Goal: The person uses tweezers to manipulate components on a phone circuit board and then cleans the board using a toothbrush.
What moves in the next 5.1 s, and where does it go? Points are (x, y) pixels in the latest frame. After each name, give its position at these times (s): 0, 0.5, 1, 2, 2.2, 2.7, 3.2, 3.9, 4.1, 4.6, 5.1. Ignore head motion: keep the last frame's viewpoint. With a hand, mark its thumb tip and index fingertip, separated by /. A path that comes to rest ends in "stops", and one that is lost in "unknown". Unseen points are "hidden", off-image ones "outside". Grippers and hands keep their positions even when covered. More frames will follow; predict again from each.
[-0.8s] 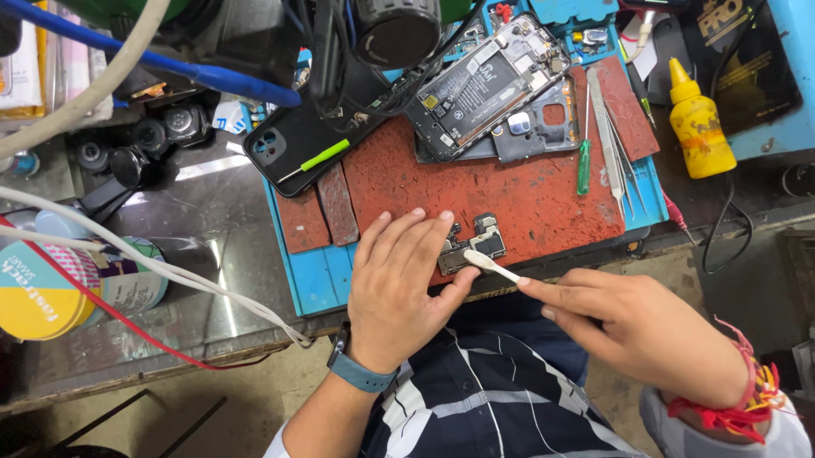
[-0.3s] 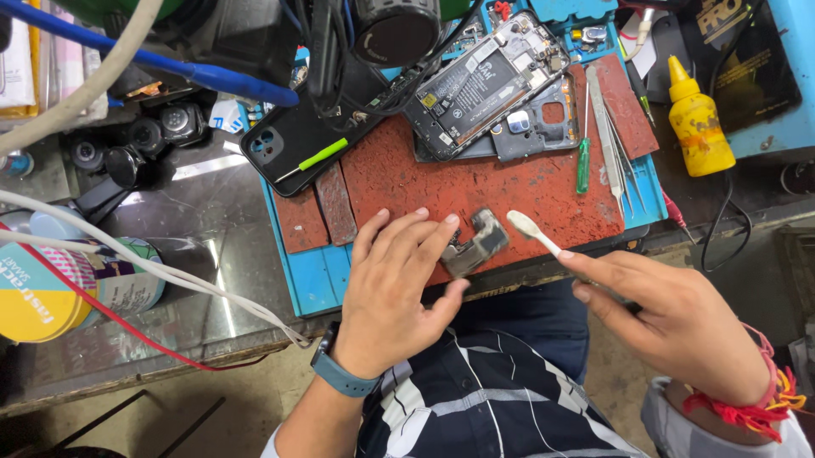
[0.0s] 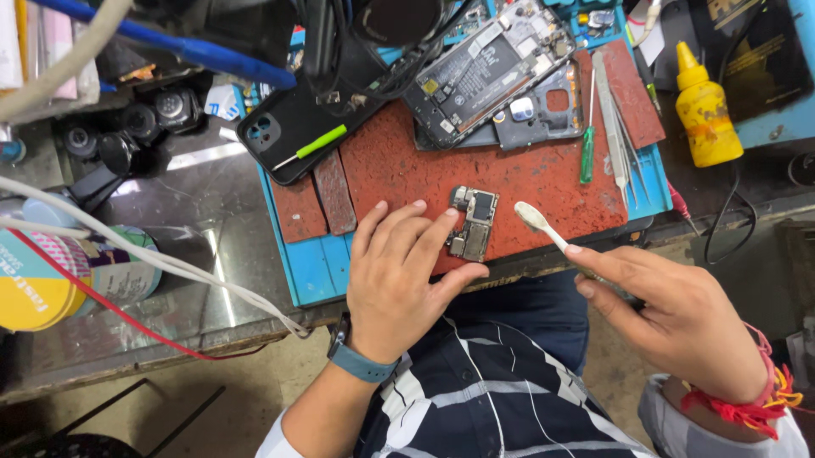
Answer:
white toothbrush: (577, 257) (535, 269) (524, 279) (530, 288) (519, 276) (524, 276) (519, 259) (525, 260) (514, 253) (516, 255) (530, 264)
left hand: (484, 271)/(453, 213) (472, 273)/(471, 242) (478, 270)/(454, 208) stops
right hand: (584, 297)/(573, 249) (545, 304)/(522, 262) (534, 316)/(513, 276) (536, 319)/(508, 275) (534, 312)/(509, 271) (539, 311)/(513, 267) (531, 294)/(505, 249) (532, 289)/(503, 245) (527, 287)/(504, 242) (534, 289)/(502, 244) (534, 290)/(503, 241)

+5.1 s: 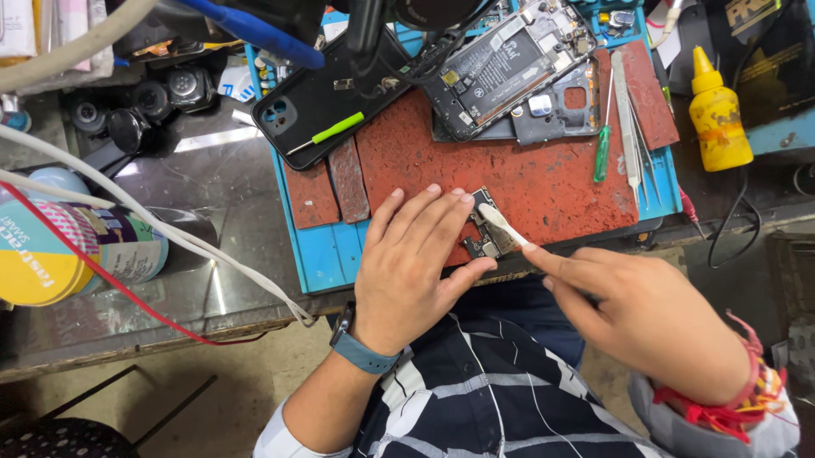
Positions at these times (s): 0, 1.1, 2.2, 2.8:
white toothbrush: (540, 260) (535, 248) (544, 229) (523, 205)
right hand: (542, 286)/(513, 236) (544, 280)/(516, 236) (561, 270)/(535, 223) (605, 185)/(620, 121)

